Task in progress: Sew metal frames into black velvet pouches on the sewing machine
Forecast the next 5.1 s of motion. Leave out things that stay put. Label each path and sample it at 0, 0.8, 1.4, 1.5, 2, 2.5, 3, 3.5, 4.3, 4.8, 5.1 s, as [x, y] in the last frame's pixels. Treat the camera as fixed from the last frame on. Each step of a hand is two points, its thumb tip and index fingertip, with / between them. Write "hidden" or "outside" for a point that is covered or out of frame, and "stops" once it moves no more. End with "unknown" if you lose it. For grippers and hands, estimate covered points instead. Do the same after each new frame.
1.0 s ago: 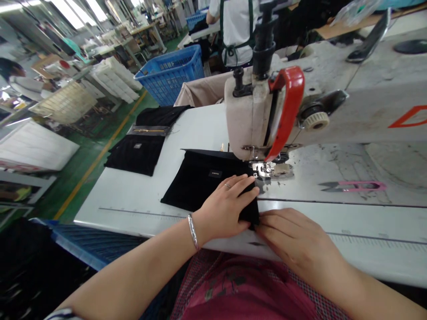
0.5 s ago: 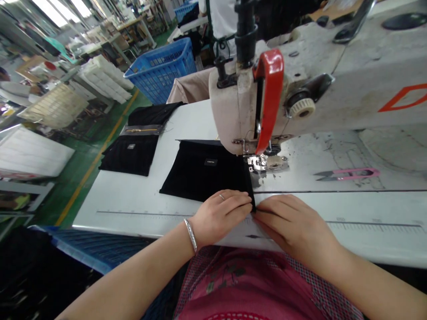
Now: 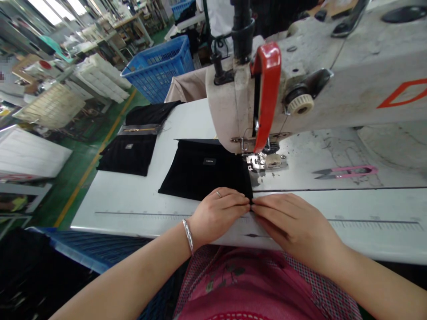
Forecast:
black velvet pouch with metal frame: [207, 171] [204, 144] [202, 137] [203, 137] [197, 199] [227, 235] [224, 214] [220, 214] [220, 218] stops
left hand: [244, 213]/[252, 210] [240, 172]/[245, 172] [238, 161]/[241, 161] [236, 159]/[239, 159] [226, 167]/[224, 160] [229, 188]/[247, 177] [241, 259]/[256, 214] [199, 253]/[216, 231] [190, 261]/[180, 241] [252, 285]/[268, 281] [253, 285]/[265, 282]
right hand: [264, 221]/[255, 215] [255, 186]/[247, 176] [255, 184]/[247, 179] [258, 182]/[251, 178] [271, 171]/[269, 169] [260, 191]/[247, 186] [261, 188]/[259, 189] [254, 277]/[248, 276] [255, 280]/[256, 282] [258, 287]/[261, 291] [259, 292]/[261, 296]

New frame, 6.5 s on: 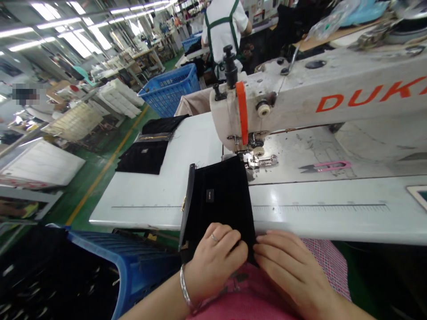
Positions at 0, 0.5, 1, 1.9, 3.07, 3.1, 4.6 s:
black velvet pouch with metal frame: [221, 204] [218, 184] [217, 165] [214, 138] [217, 209] [217, 209] [211, 167]
left hand: [242, 251]/[246, 247] [242, 232]/[249, 227] [239, 202]/[246, 200] [234, 160]/[240, 163] [236, 185]/[247, 173] [236, 184]/[246, 172] [243, 191]/[248, 182]
right hand: [266, 266]/[253, 260] [258, 230]/[248, 228] [258, 210]/[247, 201] [252, 175]/[247, 171] [256, 180]/[247, 178] [256, 181]/[246, 179] [259, 184]/[244, 181]

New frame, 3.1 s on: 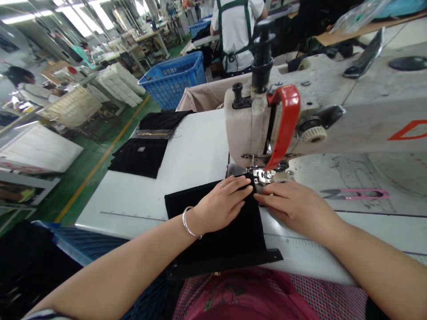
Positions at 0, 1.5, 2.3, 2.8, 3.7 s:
black velvet pouch with metal frame: [219, 233] [215, 180] [216, 154] [215, 162] [213, 156]
left hand: [243, 203]/[257, 190] [251, 214]/[258, 202] [241, 187]/[246, 184] [250, 189]/[253, 190] [248, 178]/[251, 178]
right hand: [267, 202]/[256, 197] [271, 207]/[253, 200] [272, 186]/[272, 185] [264, 195]/[256, 190] [264, 190]/[253, 180]

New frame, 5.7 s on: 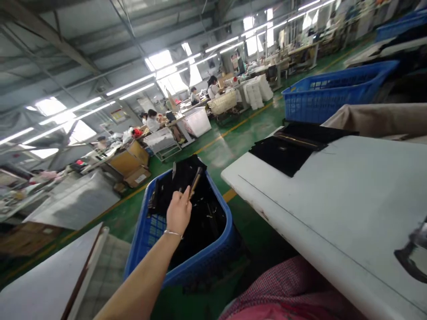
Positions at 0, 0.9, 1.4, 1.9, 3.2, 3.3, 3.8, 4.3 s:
black velvet pouch with metal frame: [282, 152] [282, 152] [282, 152] [291, 145] [391, 307] [393, 310] outside outside
left hand: [191, 201]/[189, 189] [317, 227]/[328, 220] [300, 169]/[296, 166] [338, 153]/[328, 160] outside outside outside outside

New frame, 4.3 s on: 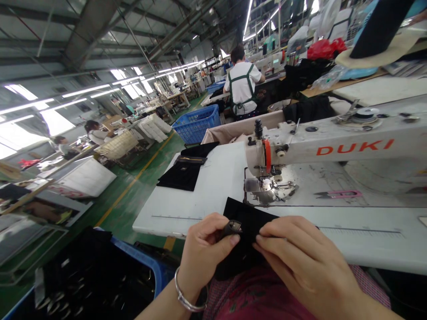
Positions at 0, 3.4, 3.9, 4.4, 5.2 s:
black velvet pouch with metal frame: [247, 238] hidden hidden [261, 241] [265, 257]
right hand: [264, 245]/[257, 246] [285, 210]/[294, 216] [277, 212]/[285, 214] [275, 231]/[276, 216] [280, 240]/[281, 243]

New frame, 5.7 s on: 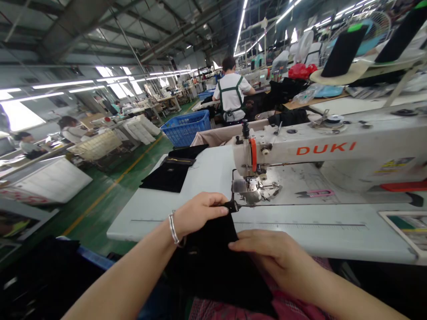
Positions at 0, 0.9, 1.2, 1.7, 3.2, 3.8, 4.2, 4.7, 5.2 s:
black velvet pouch with metal frame: [217, 260] [224, 205] [222, 201] [223, 201] [225, 197] [224, 197] [222, 197] [223, 190] [224, 191]
left hand: [230, 211]/[231, 213] [245, 193]/[251, 188] [245, 192]/[251, 187] [244, 192]/[251, 188] [235, 205]/[240, 198] [244, 221]/[256, 210] [247, 221]/[258, 202] [249, 215]/[257, 210] [249, 220]/[257, 219]
right hand: [252, 246]/[230, 245] [258, 203]/[247, 202] [256, 201]/[247, 200] [255, 202]/[249, 200] [262, 228]/[257, 230] [263, 229]/[257, 231] [262, 227]/[258, 230] [261, 224]/[257, 223] [262, 222]/[259, 225]

